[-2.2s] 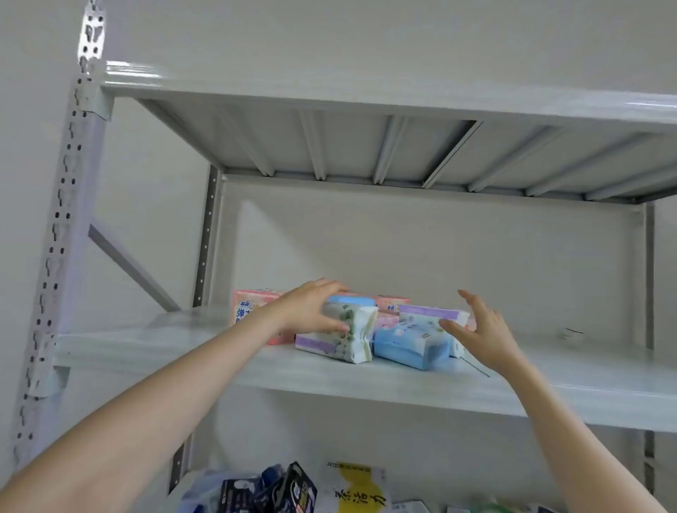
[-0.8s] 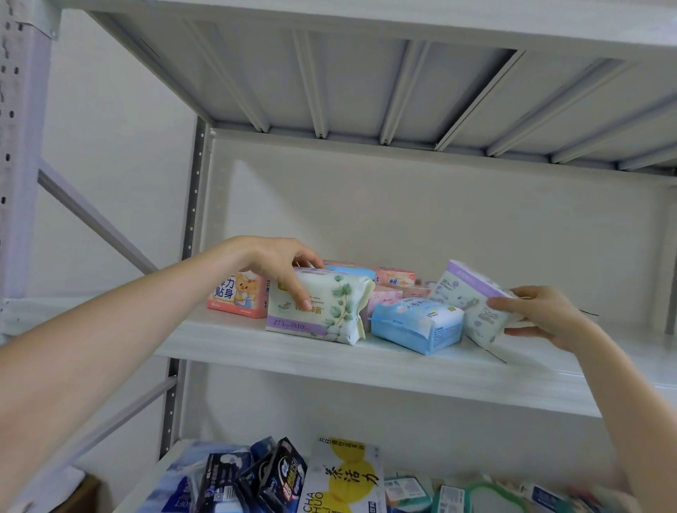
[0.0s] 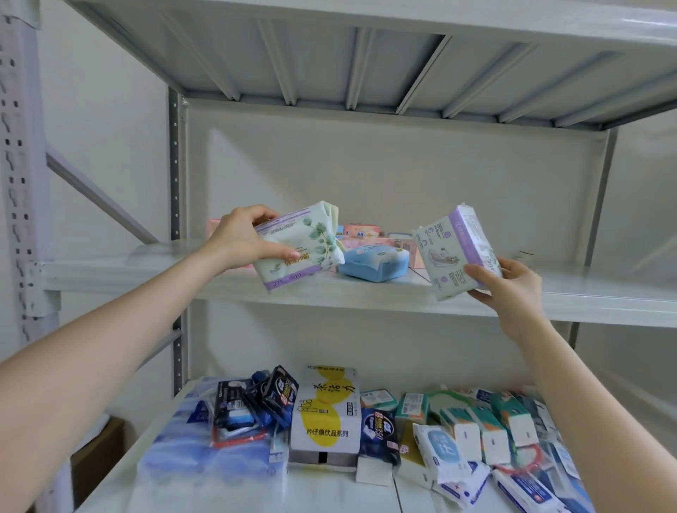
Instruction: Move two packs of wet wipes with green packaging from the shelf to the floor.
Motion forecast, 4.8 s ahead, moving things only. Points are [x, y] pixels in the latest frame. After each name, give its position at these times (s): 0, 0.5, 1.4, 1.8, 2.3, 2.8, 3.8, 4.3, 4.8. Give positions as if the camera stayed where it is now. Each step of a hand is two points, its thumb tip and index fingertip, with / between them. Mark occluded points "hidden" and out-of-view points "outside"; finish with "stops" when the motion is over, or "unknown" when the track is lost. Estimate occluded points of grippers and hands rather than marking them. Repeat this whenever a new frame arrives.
green and white wipes pack with purple stripe: [299, 246] [328, 388] outside outside outside outside outside stops
green and white wipes pack with purple stripe: [456, 252] [468, 357] outside outside outside outside outside stops
left hand: [301, 257]/[286, 225] [328, 400]/[297, 349] outside outside outside outside outside outside outside
right hand: [465, 268]/[480, 260] [488, 381]/[497, 359] outside outside outside outside outside outside outside

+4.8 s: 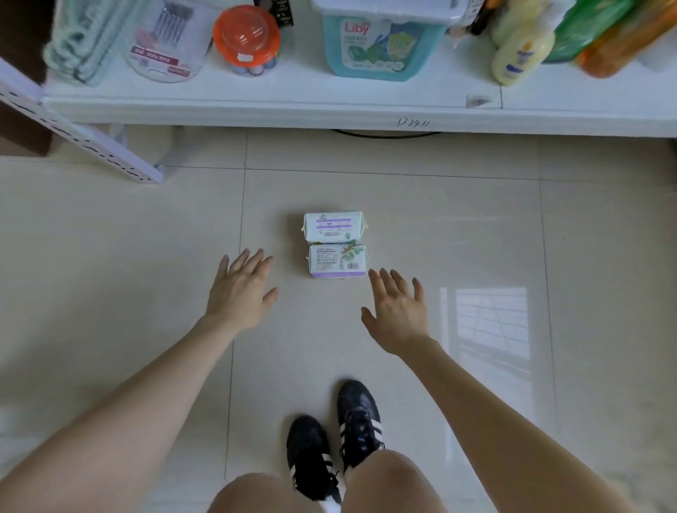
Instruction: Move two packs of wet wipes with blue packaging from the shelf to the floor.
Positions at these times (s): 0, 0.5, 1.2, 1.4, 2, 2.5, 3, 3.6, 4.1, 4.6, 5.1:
left hand: [276, 284]/[268, 252] [259, 369]/[251, 292] unknown
right hand: [363, 302]/[375, 265] [399, 350]/[413, 275] unknown

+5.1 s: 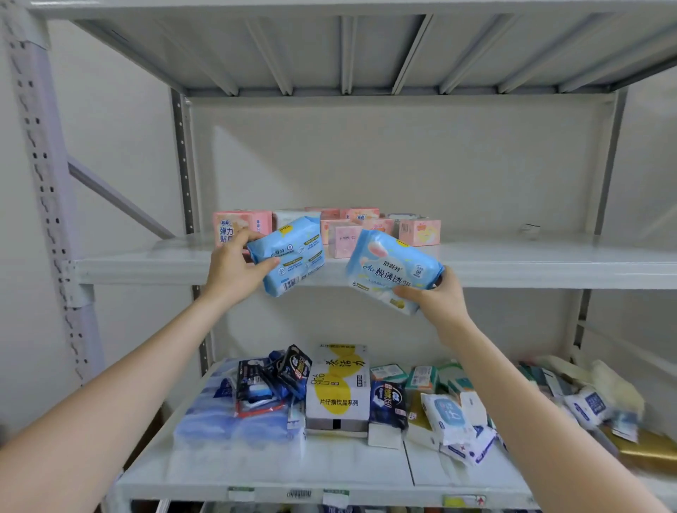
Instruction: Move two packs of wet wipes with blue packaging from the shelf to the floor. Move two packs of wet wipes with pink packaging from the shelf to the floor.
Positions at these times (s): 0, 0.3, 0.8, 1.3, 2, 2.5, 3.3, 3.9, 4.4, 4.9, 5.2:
blue wipes pack: [288, 255] [297, 325] outside outside outside outside outside stops
blue wipes pack: [394, 271] [409, 334] outside outside outside outside outside outside stops
left hand: [277, 261]/[267, 242] [282, 335]/[268, 319] outside outside outside outside outside outside outside outside outside
right hand: [394, 289]/[419, 269] [413, 355]/[438, 326] outside outside outside outside outside outside outside outside outside

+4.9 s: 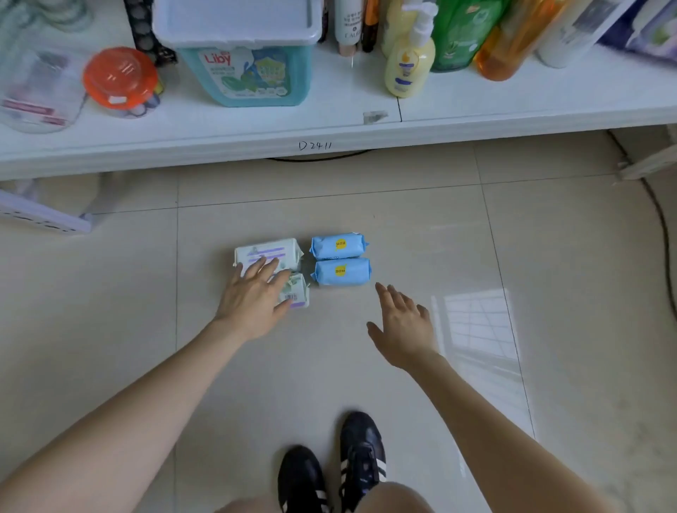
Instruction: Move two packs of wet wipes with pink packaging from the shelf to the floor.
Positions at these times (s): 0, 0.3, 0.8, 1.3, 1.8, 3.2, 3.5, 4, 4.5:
left hand: [291, 295]/[287, 265] [274, 343]/[267, 293] unknown
right hand: [369, 318]/[382, 279] [381, 348]/[393, 291] unknown

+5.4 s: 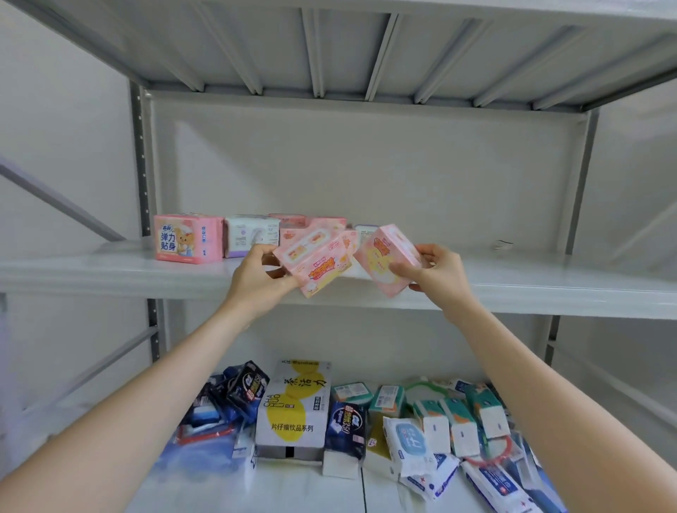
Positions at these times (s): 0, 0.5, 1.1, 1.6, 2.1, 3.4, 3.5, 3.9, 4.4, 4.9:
small pink wipes pack: [314, 259] [316, 438] outside outside outside outside outside outside stops
small pink wipes pack: [388, 259] [438, 425] outside outside outside outside outside outside stops
left hand: [306, 277]/[284, 253] [306, 466]/[279, 421] outside outside outside outside outside outside outside outside
right hand: [391, 267]/[406, 254] [439, 446]/[458, 400] outside outside outside outside outside outside outside outside

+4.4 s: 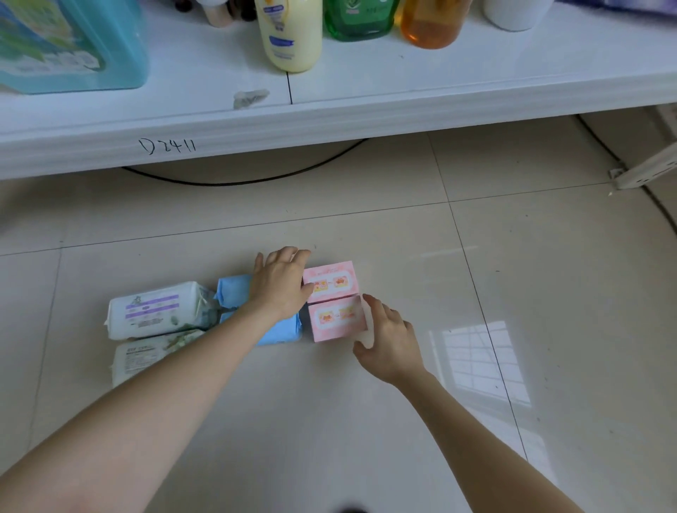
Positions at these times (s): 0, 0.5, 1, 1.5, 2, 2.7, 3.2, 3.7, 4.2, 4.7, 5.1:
left hand: [312, 280]/[306, 249] [284, 347]/[277, 296] unknown
right hand: [358, 340]/[366, 295] [378, 367]/[391, 310] unknown

